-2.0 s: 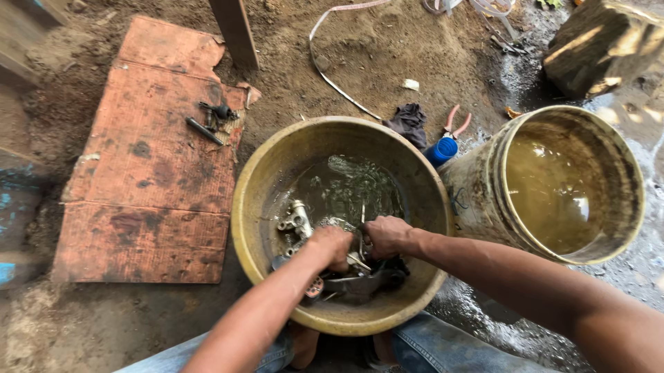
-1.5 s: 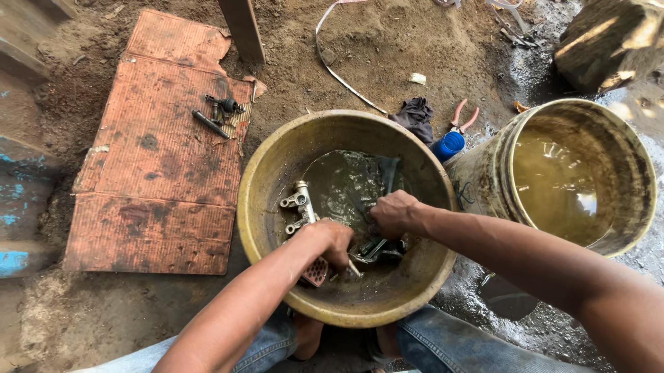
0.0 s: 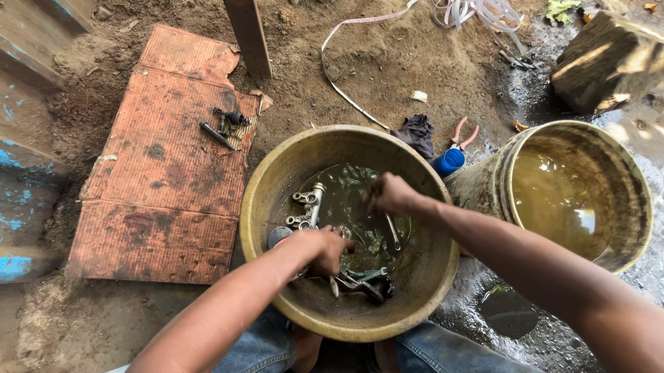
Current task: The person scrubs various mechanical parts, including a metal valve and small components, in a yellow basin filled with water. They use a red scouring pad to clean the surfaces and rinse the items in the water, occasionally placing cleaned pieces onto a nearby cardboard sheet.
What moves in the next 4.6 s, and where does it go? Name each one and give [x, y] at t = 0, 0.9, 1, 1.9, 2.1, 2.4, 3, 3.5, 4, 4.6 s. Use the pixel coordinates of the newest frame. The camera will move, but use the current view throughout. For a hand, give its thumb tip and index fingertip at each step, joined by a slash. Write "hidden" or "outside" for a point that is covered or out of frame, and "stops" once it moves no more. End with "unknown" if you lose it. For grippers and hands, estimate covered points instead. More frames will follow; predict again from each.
handful of small metal nuts and washers: hidden [340, 204] [339, 204] hidden hidden hidden hidden [347, 181] stops
left hand: [332, 269]/[349, 244] [320, 169]/[348, 181] [320, 168]/[347, 181] [347, 196]/[341, 176] [333, 198]/[338, 174] [344, 180]/[343, 190] [339, 201]/[353, 181] [346, 180]/[348, 173] [333, 162]/[352, 163] [339, 162]/[352, 166]
right hand: [369, 207]/[365, 202] [393, 226]/[399, 225] [387, 231]/[396, 229] [368, 193]/[372, 174] [366, 196]/[365, 174] [362, 186]/[354, 172] [359, 198]/[357, 190] [372, 182]/[368, 186] [360, 149]/[350, 160] [368, 182]/[368, 190]

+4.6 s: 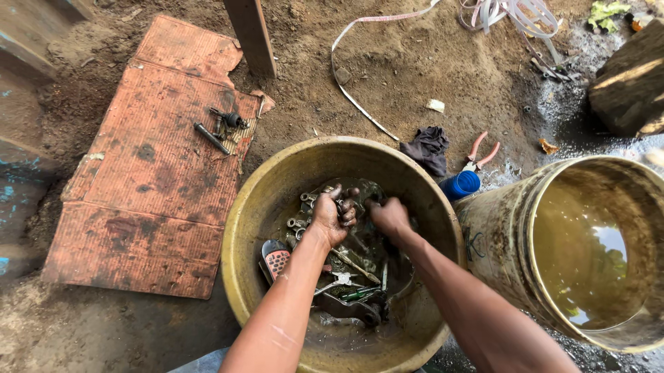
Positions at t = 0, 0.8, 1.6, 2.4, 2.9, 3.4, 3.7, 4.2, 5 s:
blue plastic cup: [461, 185] [461, 185] [461, 185] [461, 185] [461, 185] [461, 185] [461, 185] [461, 185] [451, 173]
handful of small metal nuts and washers: [343, 210] hidden hidden hidden hidden hidden hidden [367, 207] [359, 212]
left hand: [340, 186]/[355, 192] [348, 190]/[369, 185] [350, 199]/[371, 195] [327, 187]/[349, 180] [346, 186]/[370, 184] [358, 190]/[381, 189] [359, 197]/[379, 200] [348, 194]/[372, 189] [346, 188]/[373, 196]
right hand: [372, 207]/[372, 215] [369, 192]/[367, 181] [350, 192]/[353, 183] [348, 184]/[340, 187] [362, 192]/[359, 180] [374, 176]/[357, 191] [366, 183]/[351, 191] [390, 164]/[365, 171] [446, 187]/[455, 190]

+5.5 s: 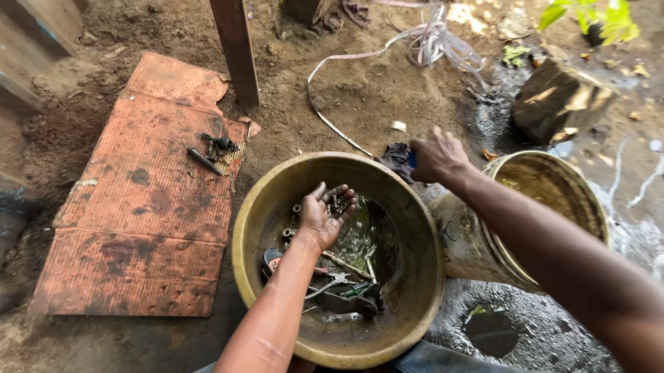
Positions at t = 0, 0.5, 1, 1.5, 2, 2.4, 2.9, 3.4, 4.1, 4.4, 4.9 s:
blue plastic cup: [414, 159] [404, 154] [468, 182] [528, 209] [475, 201] [421, 193] [432, 188] [422, 172] [428, 192] [430, 199] [430, 199]
handful of small metal nuts and washers: [336, 205] [359, 196] [364, 203] [364, 203] [377, 197] [376, 195] hidden hidden [346, 187] [364, 193] hidden
left hand: [322, 183]/[344, 187] [348, 183]/[364, 179] [344, 182]/[374, 187] [340, 178]/[377, 187] [371, 192]/[384, 192] [376, 178]/[385, 187] [371, 181]/[382, 184] [352, 180]/[360, 185] [344, 172]/[359, 174] [361, 159]/[374, 180] [318, 173]/[320, 175]
right hand: [426, 167]/[425, 154] [378, 196]/[379, 180] [523, 211]/[530, 202] [514, 208]/[518, 181] [434, 198]/[420, 163] [421, 208]/[413, 161] [432, 210]/[418, 155] [428, 173]/[430, 158] [409, 167]/[412, 169] [378, 180]/[363, 175] [363, 185]/[355, 174]

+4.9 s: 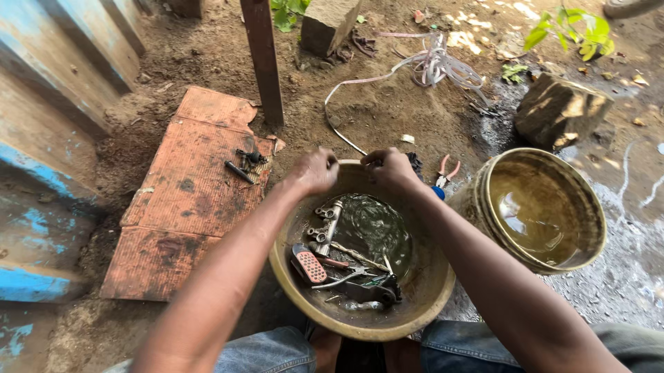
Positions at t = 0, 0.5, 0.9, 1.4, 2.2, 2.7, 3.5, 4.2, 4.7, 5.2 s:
silver metal valve body: [327, 226] [327, 226] [327, 226] [327, 226] [327, 226] [336, 216] [322, 219] [321, 227] stops
left hand: [332, 168]/[334, 171] [285, 177]/[283, 178] [219, 166]/[217, 171] [207, 187]/[214, 189] [271, 143]/[274, 146] [330, 236]/[344, 223] [324, 239]/[330, 232] [321, 218]/[317, 202] [326, 230]/[315, 206] [321, 230]/[313, 206]
right hand: [371, 177]/[363, 169] [342, 180]/[341, 179] [249, 171]/[251, 168] [216, 166]/[219, 173] [341, 187]/[338, 188] [375, 231]/[362, 223] [385, 229]/[389, 232] [356, 203]/[343, 197] [367, 217]/[369, 218] [363, 221]/[356, 215]

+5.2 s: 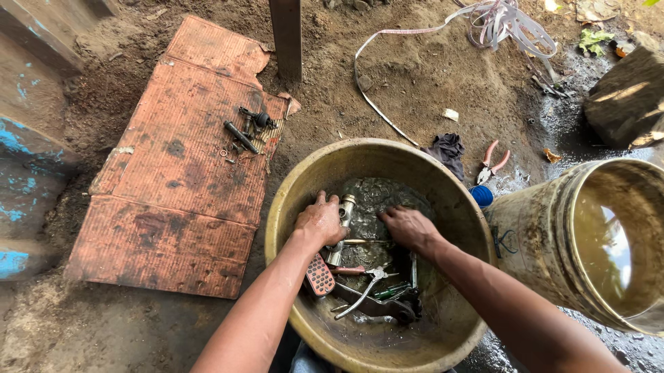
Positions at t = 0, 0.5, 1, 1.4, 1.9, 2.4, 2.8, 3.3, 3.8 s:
silver metal valve body: [339, 226] [339, 226] [338, 250] [334, 250] [332, 247] [331, 245] [328, 244] [314, 241] [319, 242]
left hand: [339, 232]/[332, 198] [349, 237]/[332, 195] [332, 226]/[318, 199] [337, 233]/[333, 216] [338, 227]/[341, 225] [338, 228]/[339, 227] [337, 228]/[340, 226] [333, 244]/[332, 238] [335, 246]/[336, 244]
right hand: [388, 220]/[380, 210] [406, 239]/[416, 246] [411, 244]/[412, 241] [360, 234]/[348, 214] [395, 212]/[398, 218] [403, 214]/[399, 212] [403, 210]/[410, 214] [404, 212]/[403, 209] [409, 208]/[411, 206]

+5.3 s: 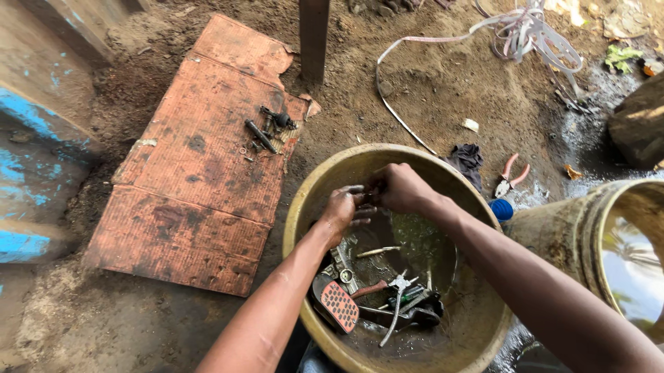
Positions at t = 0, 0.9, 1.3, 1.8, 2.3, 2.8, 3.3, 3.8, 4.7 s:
silver metal valve body: [341, 262] [340, 262] [344, 255] [356, 269] [356, 269] [361, 221] [351, 225] [364, 233] [364, 192]
left hand: [357, 196]/[368, 188] [360, 201]/[358, 202] [352, 258]/[356, 247] [361, 211]/[362, 213] [386, 200]/[397, 204] [367, 246]/[385, 217] [364, 240]/[356, 233] [377, 240]/[354, 231] [373, 198]/[371, 195]
right hand: [378, 195]/[370, 187] [251, 129]/[241, 125] [349, 171]/[350, 172] [396, 187]/[391, 196] [386, 206]/[379, 190] [417, 241]/[418, 234] [392, 261]/[395, 246] [371, 284]/[381, 279] [409, 232]/[400, 228]

